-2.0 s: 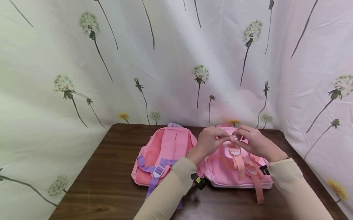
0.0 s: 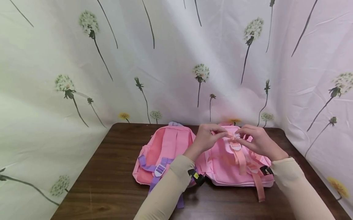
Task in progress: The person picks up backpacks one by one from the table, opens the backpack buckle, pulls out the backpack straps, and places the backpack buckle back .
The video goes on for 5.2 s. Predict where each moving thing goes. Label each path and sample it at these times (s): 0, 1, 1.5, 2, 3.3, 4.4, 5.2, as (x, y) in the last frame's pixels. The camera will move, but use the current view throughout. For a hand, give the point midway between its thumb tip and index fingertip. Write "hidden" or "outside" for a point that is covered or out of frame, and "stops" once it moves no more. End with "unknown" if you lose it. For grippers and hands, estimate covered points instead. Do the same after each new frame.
peach-pink backpack strap: (231, 136) (227, 130) (226, 128) (226, 127) (226, 130) stops
left hand: (220, 133) (224, 129) (227, 131) (228, 134) (223, 139) (222, 139) (225, 136)

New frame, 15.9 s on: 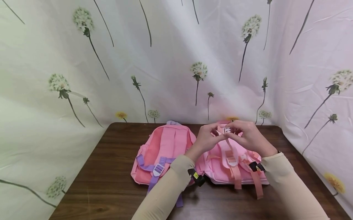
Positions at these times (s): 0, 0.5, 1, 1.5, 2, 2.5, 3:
small white plastic buckle: (227, 130) (227, 130) (228, 131) (230, 132) (233, 133) (239, 136) (246, 142)
peach-pink backpack strap: (221, 130) (222, 130) (223, 131) (224, 132) (226, 137) (231, 142) (243, 147)
left hand: (220, 132) (219, 133) (217, 135) (217, 138) (216, 140) (211, 137) (205, 136)
right hand: (218, 133) (218, 133) (219, 133) (221, 134) (225, 137) (230, 137) (238, 143)

